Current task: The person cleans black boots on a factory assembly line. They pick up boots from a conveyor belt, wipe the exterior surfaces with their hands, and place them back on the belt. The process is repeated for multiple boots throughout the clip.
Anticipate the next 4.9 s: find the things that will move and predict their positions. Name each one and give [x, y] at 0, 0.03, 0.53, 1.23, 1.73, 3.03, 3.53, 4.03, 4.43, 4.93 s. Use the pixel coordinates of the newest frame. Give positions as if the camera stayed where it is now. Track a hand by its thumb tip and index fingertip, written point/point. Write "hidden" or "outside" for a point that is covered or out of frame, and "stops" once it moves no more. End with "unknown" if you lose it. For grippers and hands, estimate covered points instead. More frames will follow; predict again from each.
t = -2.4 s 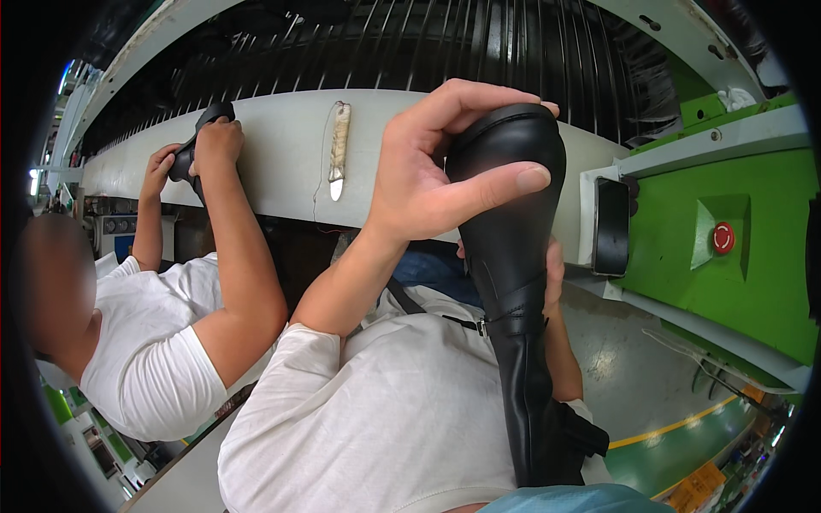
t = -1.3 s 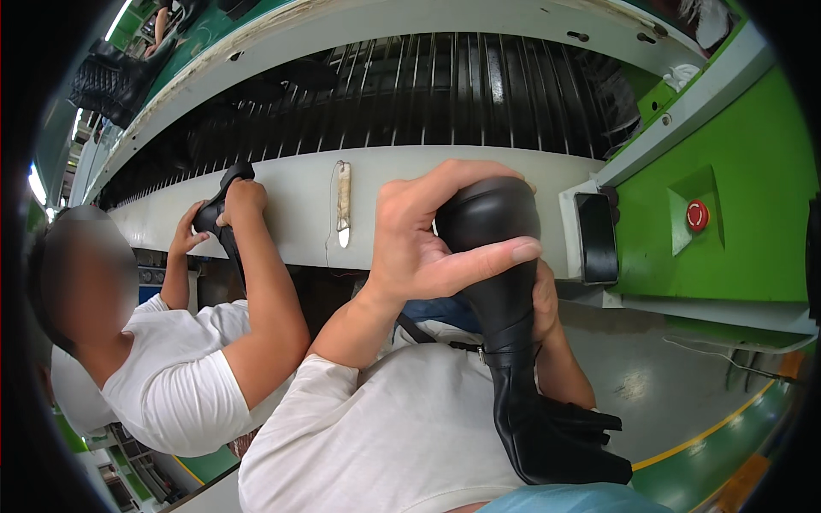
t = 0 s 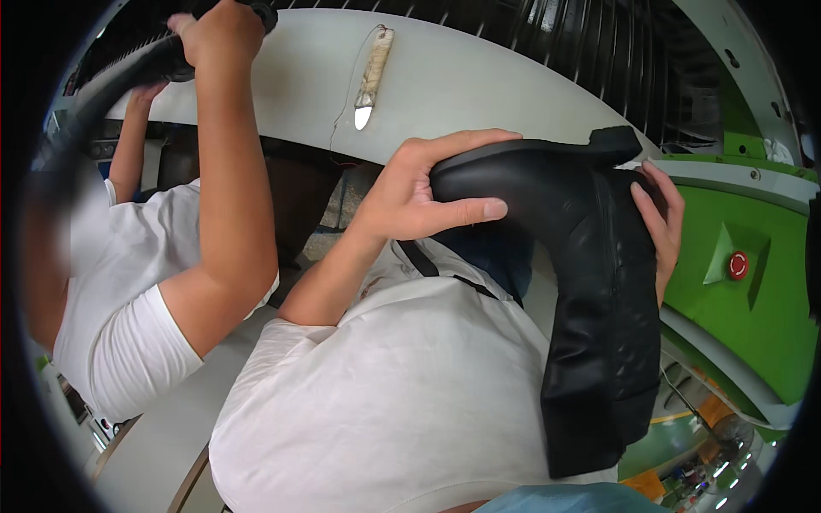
black quilted boot with buckles: [597, 269] [599, 268] [620, 223] [532, 151] [528, 147] [550, 136] [575, 144] [643, 159] [621, 158] [629, 139]
left hand: [496, 217]/[512, 142] [494, 213]/[508, 142] [446, 271]/[472, 168] [475, 229]/[461, 186] [480, 243]/[482, 189] [511, 233]/[498, 197] [499, 246]/[496, 209] [614, 194]/[704, 124] [617, 193]/[651, 121] [627, 177]/[643, 95]
right hand: [623, 216]/[630, 182] [623, 217]/[628, 180] [623, 236]/[634, 194] [557, 209]/[572, 170] [500, 235]/[506, 225] [539, 219]/[552, 162] [600, 168]/[622, 132] [655, 202]/[696, 140] [716, 219]/[682, 162] [710, 190]/[682, 150]

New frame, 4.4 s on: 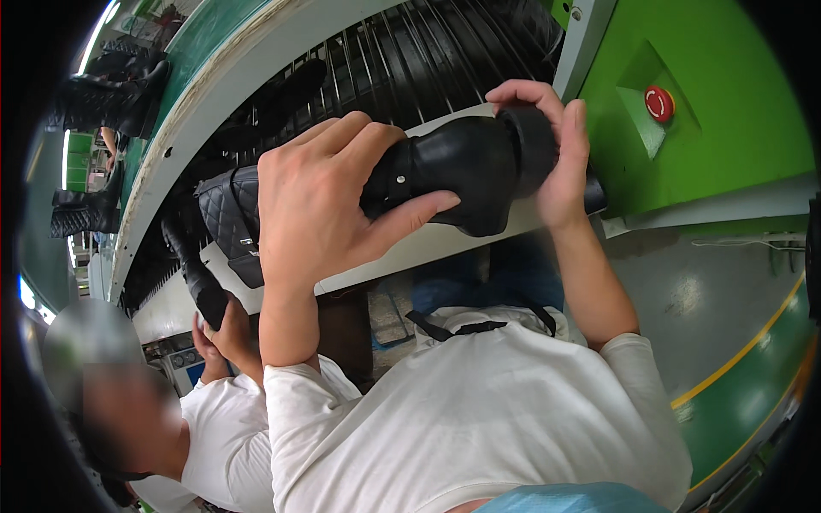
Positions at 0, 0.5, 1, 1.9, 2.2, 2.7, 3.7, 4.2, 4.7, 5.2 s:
black quilted boot with buckles: [410, 177] [404, 159] [408, 161] [382, 176] [422, 179] [432, 170] [391, 186] [378, 159] [418, 196] [426, 193]
left hand: [436, 197]/[393, 136] [429, 181]/[380, 125] [442, 189]/[392, 133] [301, 214]/[362, 150] [454, 249]/[419, 194] [460, 239]/[438, 204] [492, 192]/[469, 159] [486, 222]/[466, 164] [413, 276]/[373, 246] [440, 263]/[412, 229]
right hand: [566, 97]/[493, 100] [529, 87]/[483, 91] [524, 100]/[487, 100] [456, 239]/[458, 157] [496, 226]/[476, 194] [485, 227]/[481, 219] [511, 219]/[505, 168] [485, 210]/[493, 110] [474, 251]/[454, 216] [458, 251]/[447, 241]

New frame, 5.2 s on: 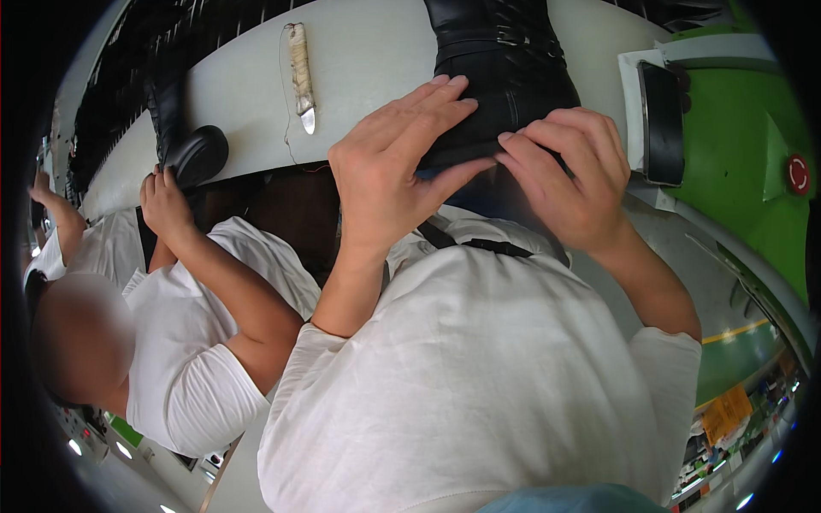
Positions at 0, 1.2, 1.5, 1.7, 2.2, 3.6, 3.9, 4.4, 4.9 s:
black quilted boot with buckles: [500, 62] [493, 50] [511, 57] [527, 67] [645, 86] hidden hidden hidden hidden
left hand: [481, 162]/[463, 103] [479, 155]/[458, 114] [433, 196]/[391, 129] [438, 231]/[398, 149] [457, 219]/[401, 72] [433, 69]/[424, 65] [446, 74]/[436, 68] [439, 72]/[433, 66] outside
right hand: [515, 155]/[513, 138] [542, 80]/[549, 29] [544, 85]/[546, 48] [585, 107]/[581, 61] [680, 131]/[681, 84] unknown

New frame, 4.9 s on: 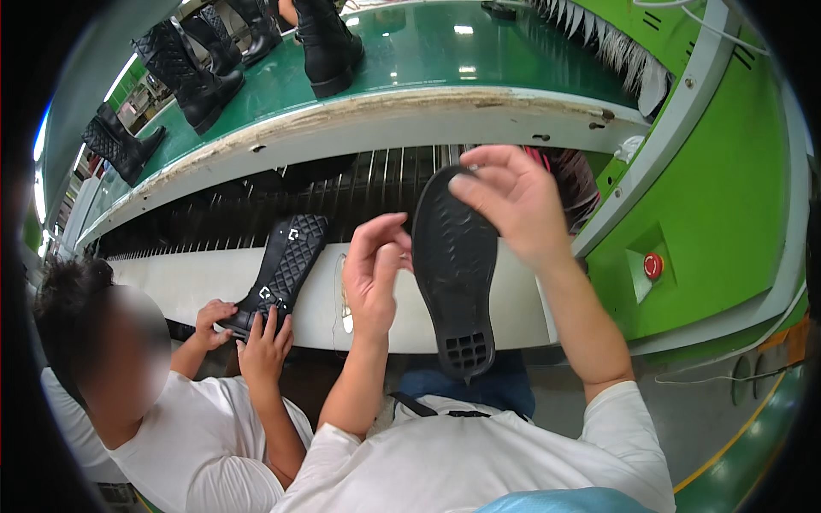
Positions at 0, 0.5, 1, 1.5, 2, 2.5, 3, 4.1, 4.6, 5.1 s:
black rubber sole: [455, 269] [451, 294] [450, 305] stops
black quilted boot with buckles: hidden hidden hidden [529, 179] [524, 190] [522, 191] [520, 287] [524, 285] [585, 379] [525, 351]
left hand: [388, 240]/[398, 219] [426, 227]/[433, 234] [538, 233]/[527, 215] [503, 165]/[504, 155] [490, 168]/[500, 168] [482, 104]/[504, 105] [507, 200]/[527, 205] [511, 244]/[527, 229] [594, 348]/[594, 333] [547, 261]/[529, 200]
right hand: [462, 175]/[468, 157] [478, 227]/[477, 227] [490, 298]/[494, 299] [488, 295]/[492, 298] [492, 293]/[496, 295] [501, 288]/[500, 293] [581, 252]/[547, 270] [514, 263]/[508, 278] [510, 262]/[495, 267] [527, 269]/[516, 254]

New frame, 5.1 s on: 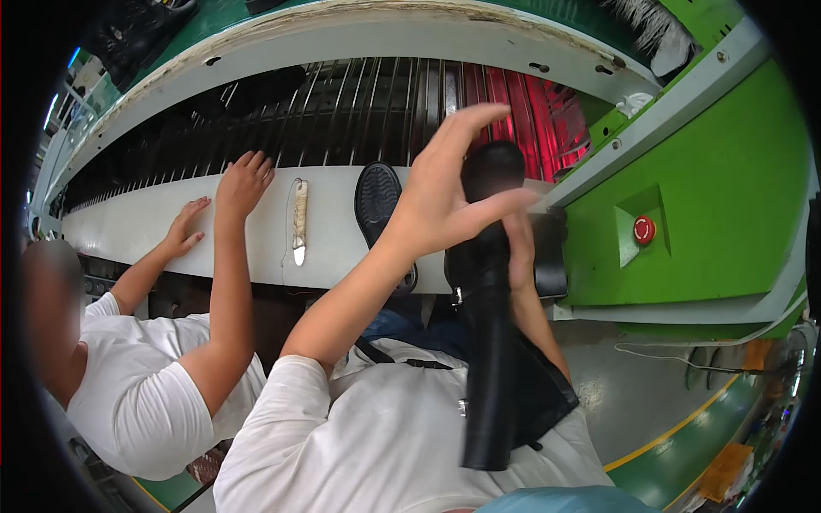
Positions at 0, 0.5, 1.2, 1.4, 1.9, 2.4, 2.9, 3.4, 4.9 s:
black rubber sole: [380, 215] [380, 215] [385, 230] [391, 226] [399, 232] [388, 199] [389, 202] [392, 207] hidden
black quilted boot with buckles: [490, 301] [478, 321] [511, 301] [497, 314] [463, 320] [455, 321] [456, 324] [459, 328] [489, 336]
left hand: [530, 200]/[518, 124] [506, 230]/[513, 181] [378, 175]/[364, 156] [388, 159]/[382, 146] [417, 169]/[425, 137] [442, 207]/[436, 144] [445, 209]/[440, 149] [444, 218]/[439, 155] [509, 238]/[489, 169]
right hand: [502, 208]/[491, 191] [498, 252]/[494, 209] [525, 228]/[461, 228] [519, 242]/[454, 239] [495, 271]/[437, 252] [488, 268]/[431, 246] [490, 268]/[430, 251] [488, 270]/[430, 259] [514, 280]/[460, 244]

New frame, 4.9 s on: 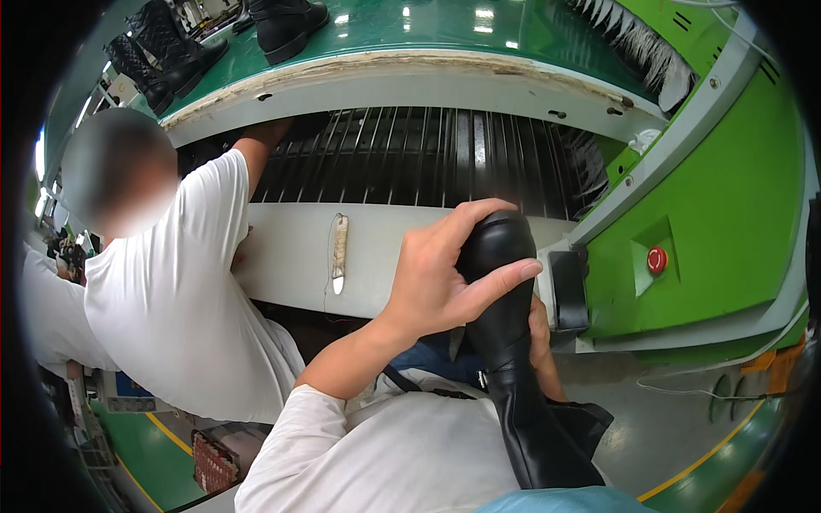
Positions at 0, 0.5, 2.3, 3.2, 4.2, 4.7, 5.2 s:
black rubber sole: hidden hidden [490, 295] [463, 393] [455, 346] [453, 341] [463, 353]
black quilted boot with buckles: [513, 359] [520, 362] [528, 367] [560, 317] [465, 275] [469, 282] [483, 284]
left hand: [531, 270]/[513, 210] [509, 265]/[484, 202] [459, 350]/[466, 302] [447, 402]/[452, 329] [443, 357]/[428, 323] [456, 355]/[438, 314] [464, 366]/[446, 334]
right hand: [536, 309]/[488, 279] [507, 305]/[512, 284] [544, 317]/[530, 295] [580, 342]/[581, 311] [482, 346]/[483, 310] [471, 347]/[466, 333] [481, 354]/[472, 325]

